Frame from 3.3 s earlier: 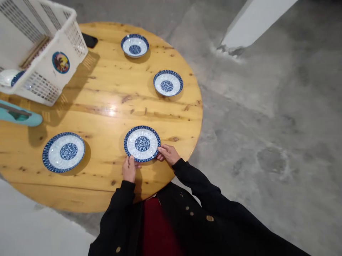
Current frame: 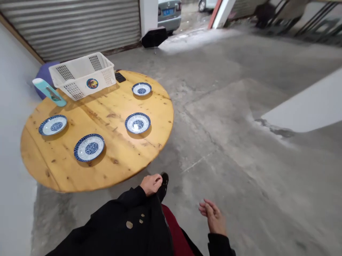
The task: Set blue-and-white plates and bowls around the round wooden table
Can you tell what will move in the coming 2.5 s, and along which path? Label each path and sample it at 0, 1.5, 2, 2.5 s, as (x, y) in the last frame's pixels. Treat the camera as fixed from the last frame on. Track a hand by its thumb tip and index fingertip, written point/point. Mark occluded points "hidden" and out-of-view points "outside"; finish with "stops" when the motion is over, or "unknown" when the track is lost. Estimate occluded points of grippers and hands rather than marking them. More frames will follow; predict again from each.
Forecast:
left hand: (162, 181)/(163, 183) (194, 79)/(195, 80) (181, 68)/(182, 69) (160, 60)/(160, 63)

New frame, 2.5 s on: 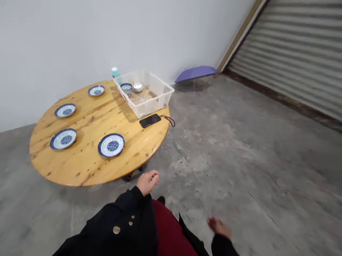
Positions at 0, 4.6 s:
blue-and-white bowl: (126, 88) (101, 117)
left hand: (157, 177)/(159, 178) (94, 116)/(97, 118)

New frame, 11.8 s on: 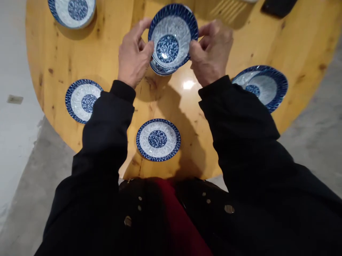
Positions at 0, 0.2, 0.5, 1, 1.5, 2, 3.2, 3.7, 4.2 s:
blue-and-white bowl: (173, 37) (175, 91) (166, 133) (164, 137) (162, 139) (162, 140) (157, 141) stops
blue-and-white bowl: (162, 69) (162, 69) (162, 69) (162, 69) (162, 69) (162, 69) (158, 57) (161, 57) (94, 86)
left hand: (152, 47)/(156, 27) (151, 97)/(157, 83) (145, 135)/(154, 126) (146, 137)/(155, 130) (146, 138)/(156, 129) (148, 140)/(156, 128) (137, 71)/(139, 64) (148, 68)/(150, 58) (76, 105)/(81, 76)

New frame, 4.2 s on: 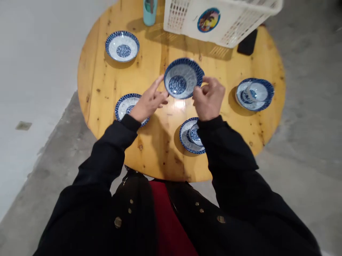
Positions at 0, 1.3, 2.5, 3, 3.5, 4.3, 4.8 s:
blue-and-white bowl: (183, 78) (130, 112) (131, 108) (131, 109) (132, 111) (131, 109) (128, 109)
left hand: (165, 94)/(164, 77) (114, 111)/(122, 106) (118, 95)/(121, 98) (121, 100)/(123, 103) (121, 101)/(122, 104) (121, 99)/(122, 101) (121, 90)/(119, 94)

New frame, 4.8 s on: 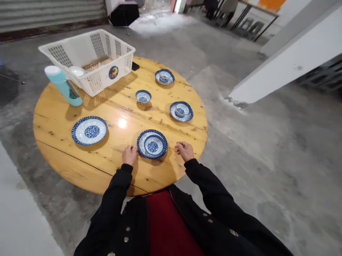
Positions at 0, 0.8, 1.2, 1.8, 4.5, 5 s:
blue-and-white bowl: (143, 97) (145, 98) (142, 108) (110, 121) (92, 130) (92, 130)
right hand: (177, 145)/(176, 144) (149, 99)/(150, 103) (147, 109)/(146, 111) (114, 124)/(114, 125) (162, 149)/(163, 148) (158, 147)/(159, 148)

